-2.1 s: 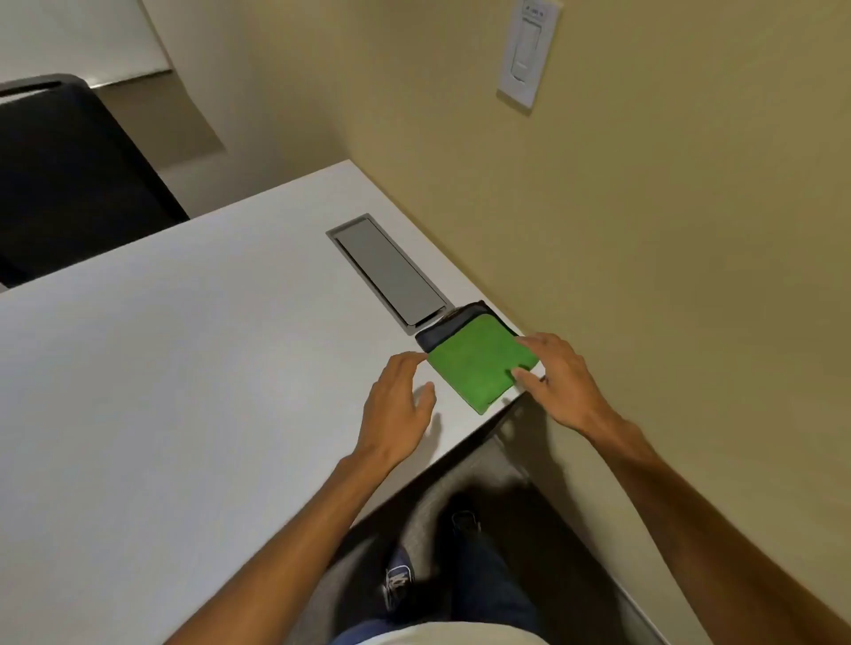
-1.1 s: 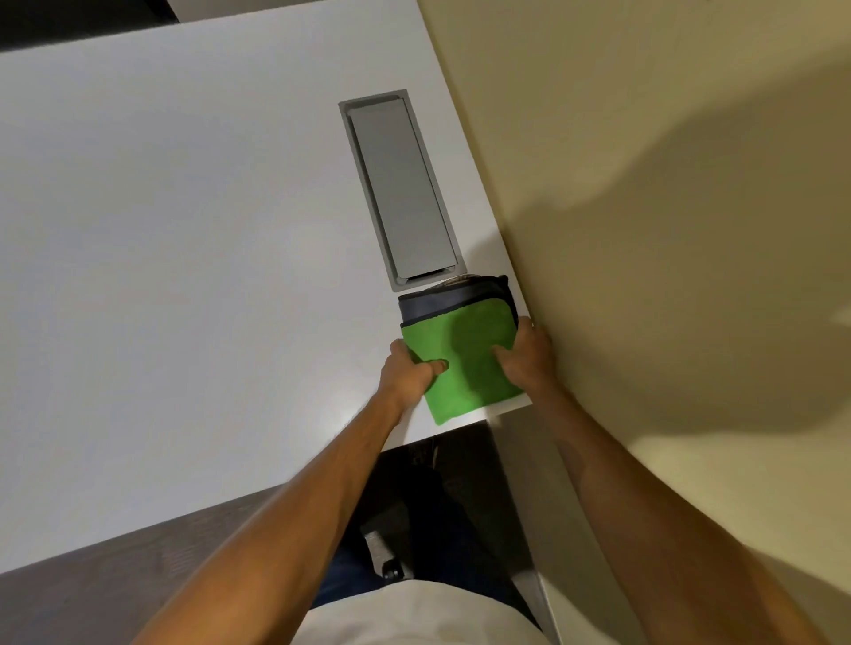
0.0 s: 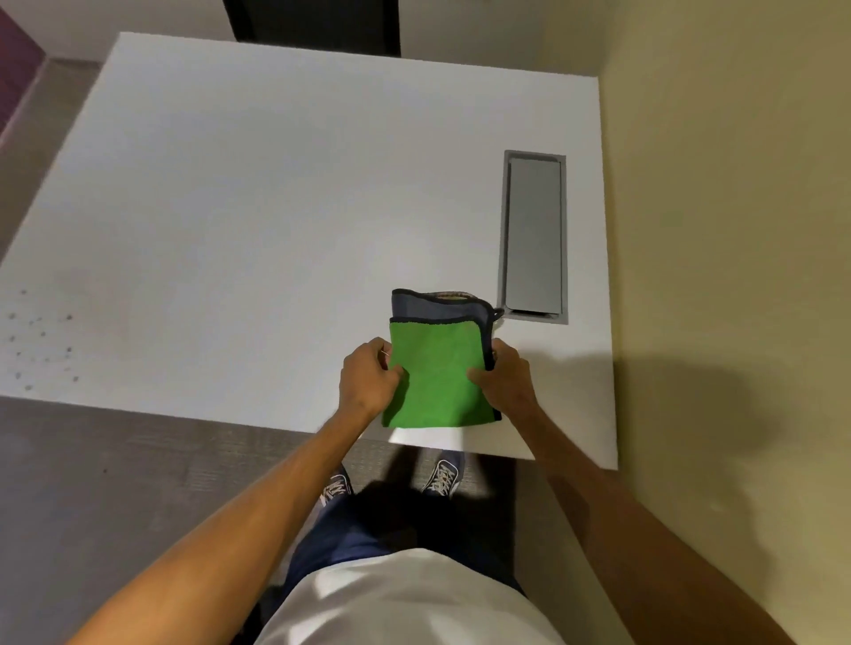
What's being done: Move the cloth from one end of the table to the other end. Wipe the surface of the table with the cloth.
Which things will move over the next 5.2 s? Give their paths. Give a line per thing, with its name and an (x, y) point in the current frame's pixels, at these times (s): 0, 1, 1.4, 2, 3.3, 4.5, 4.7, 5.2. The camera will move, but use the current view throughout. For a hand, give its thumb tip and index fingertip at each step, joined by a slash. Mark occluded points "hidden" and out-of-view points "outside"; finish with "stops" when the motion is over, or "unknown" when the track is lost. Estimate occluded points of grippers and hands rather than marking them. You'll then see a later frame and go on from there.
green cloth with dark trim: (440, 359) (96, 379) (55, 357) (61, 351) (60, 304) (24, 263) (28, 262) (13, 324)
left hand: (391, 370)/(388, 364) (20, 410)/(12, 390) (7, 385)/(6, 371) (74, 382)/(44, 328) (98, 311)/(83, 276) (63, 261)/(52, 235) (57, 259)/(50, 234) (37, 329)/(38, 309)
right hand: (468, 374)/(473, 363) (127, 377)/(139, 371) (93, 359)/(94, 350) (133, 338)/(128, 337) (133, 301)/(162, 273) (132, 286)/(153, 256) (133, 287)/(154, 256) (142, 291)/(154, 257)

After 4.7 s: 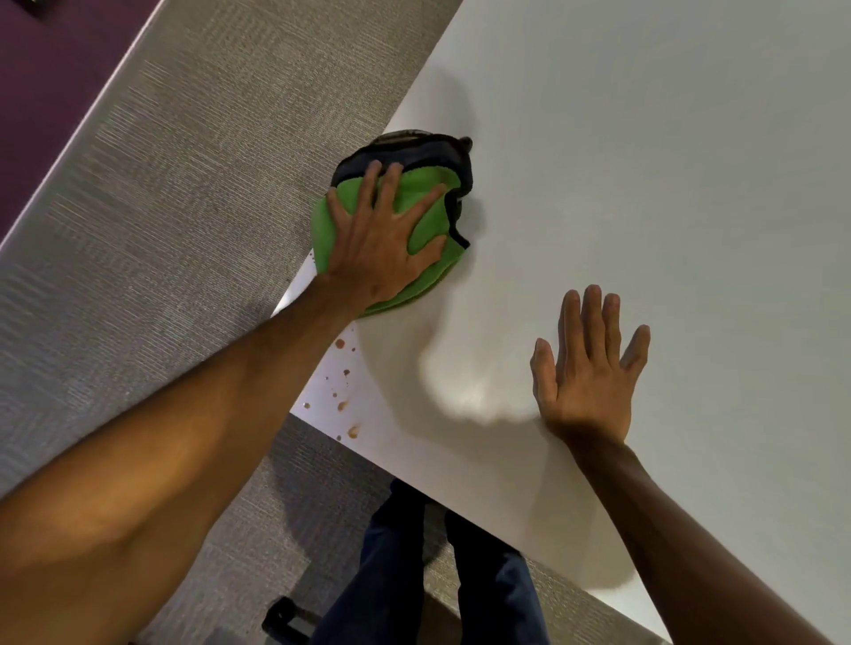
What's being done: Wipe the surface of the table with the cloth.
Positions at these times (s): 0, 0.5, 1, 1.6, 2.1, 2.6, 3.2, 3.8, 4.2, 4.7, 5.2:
green cloth with dark trim: (392, 222) (354, 318) (333, 310) (371, 224) (376, 349) (422, 285) (420, 216) (417, 254) (456, 353) (431, 320) (375, 292)
left hand: (443, 241)/(436, 188) (391, 345)/(388, 303) (375, 309)/(361, 278) (420, 238)/(402, 201) (424, 358)/(411, 323) (466, 293)/(456, 264) (467, 202)/(448, 178) (462, 243)/(446, 219) (494, 387)/(492, 343) (477, 358)/(467, 317) (412, 295)/(400, 265)
right hand: (551, 343)/(585, 296) (551, 348)/(586, 299) (549, 349)/(583, 299) (555, 340)/(588, 299) (555, 343)/(588, 301) (559, 340)/(588, 301) (567, 342)/(586, 297) (569, 344)/(588, 299) stops

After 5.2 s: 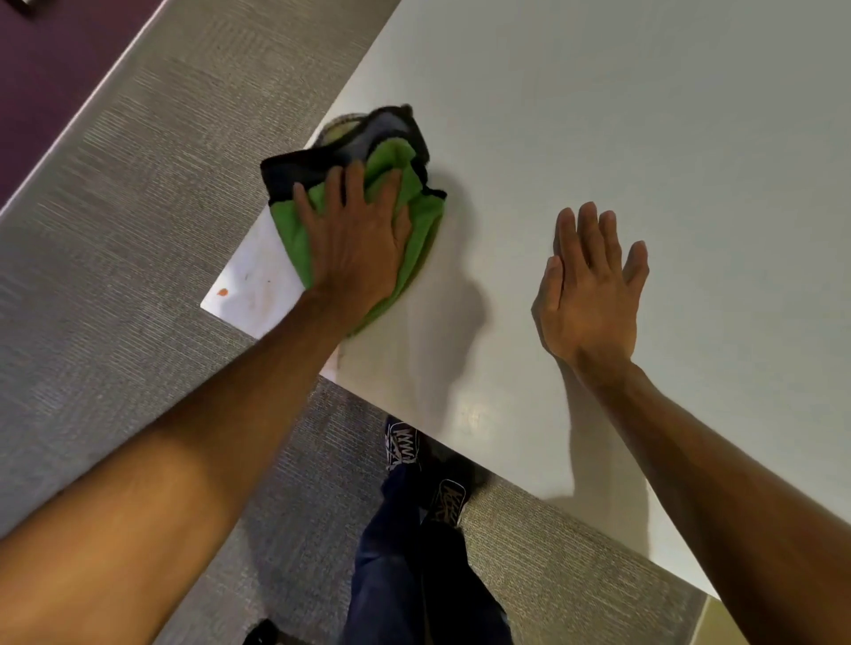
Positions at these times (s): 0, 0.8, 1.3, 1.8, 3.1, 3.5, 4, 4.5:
green cloth with dark trim: (356, 211) (388, 225) (348, 149) (357, 130) (292, 257) (305, 341) (255, 261) (383, 349)
left hand: (396, 212)/(383, 185) (426, 222)/(417, 196) (386, 139)/(373, 119) (389, 109)/(376, 86) (313, 231)/(295, 207) (353, 319)/(330, 290) (272, 229)/(254, 210) (415, 345)/(411, 308)

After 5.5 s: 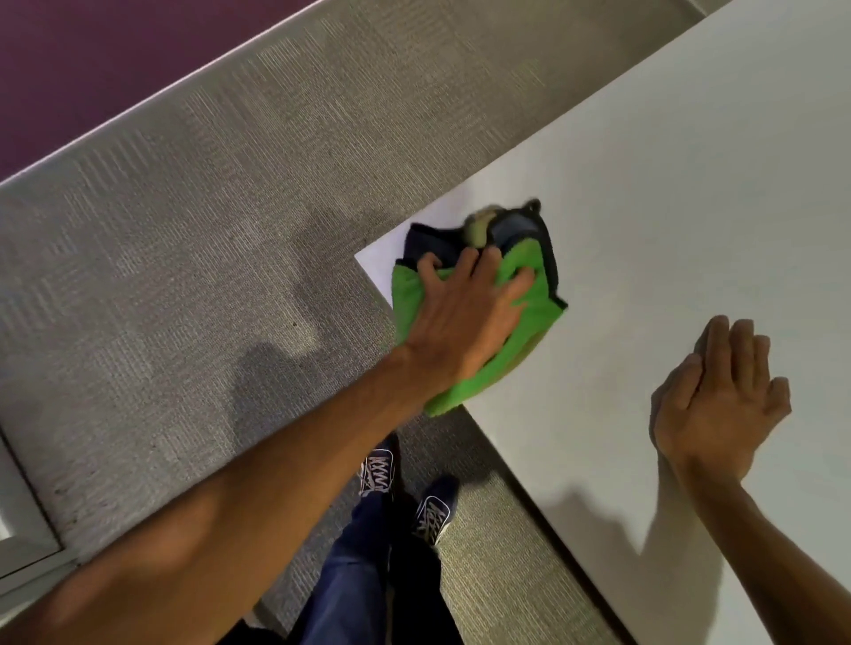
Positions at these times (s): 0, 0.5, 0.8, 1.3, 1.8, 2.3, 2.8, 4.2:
green cloth with dark trim: (475, 302) (484, 335) (484, 316) (459, 227) (556, 243) (589, 284) (429, 253) (478, 288)
left hand: (510, 299)/(515, 269) (518, 329)/(525, 297) (523, 322)/(529, 287) (493, 209)/(486, 183) (582, 217)/(587, 197) (624, 279)/(632, 255) (458, 239)/(445, 211) (529, 289)/(519, 262)

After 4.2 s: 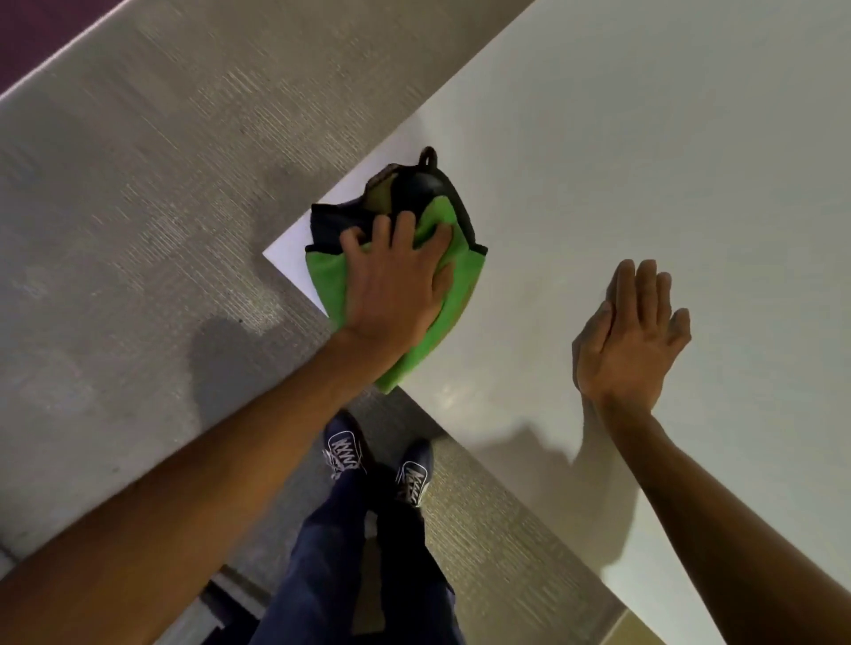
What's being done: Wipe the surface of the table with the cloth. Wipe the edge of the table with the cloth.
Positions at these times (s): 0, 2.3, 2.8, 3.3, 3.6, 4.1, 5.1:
green cloth with dark trim: (395, 267) (426, 433) (328, 291) (402, 403) (314, 290) (393, 397) (327, 297)
left hand: (444, 262)/(432, 235) (381, 405)/(384, 381) (284, 292)/(283, 289) (345, 373)/(361, 357) (253, 272)/(259, 271) (341, 368)/(360, 359) (266, 291)/(274, 283)
right hand: (616, 307)/(639, 268) (372, 180)/(357, 172) unknown

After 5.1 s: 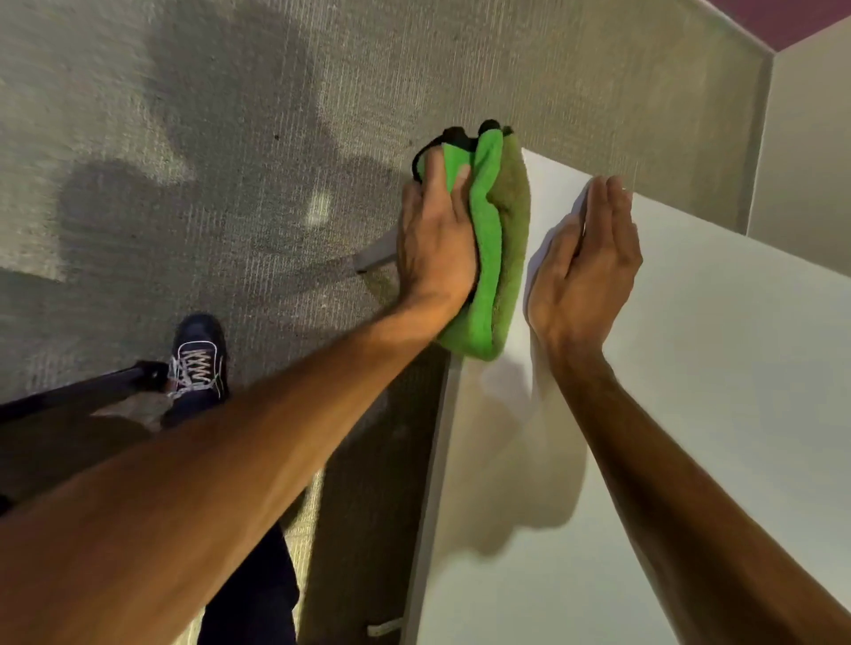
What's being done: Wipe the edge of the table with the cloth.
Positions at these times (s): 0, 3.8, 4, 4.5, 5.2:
green cloth with dark trim: (476, 239) (476, 158) (466, 166) (606, 220) (598, 214)
left hand: (459, 170)/(445, 170) (545, 139)/(532, 170) (541, 146)/(521, 185) (667, 183)/(638, 218) (664, 191)/(642, 213)
right hand: (587, 221)/(608, 186) (587, 220)/(632, 230) (588, 220)/(630, 229) (593, 224)/(633, 238) (601, 234)/(636, 242)

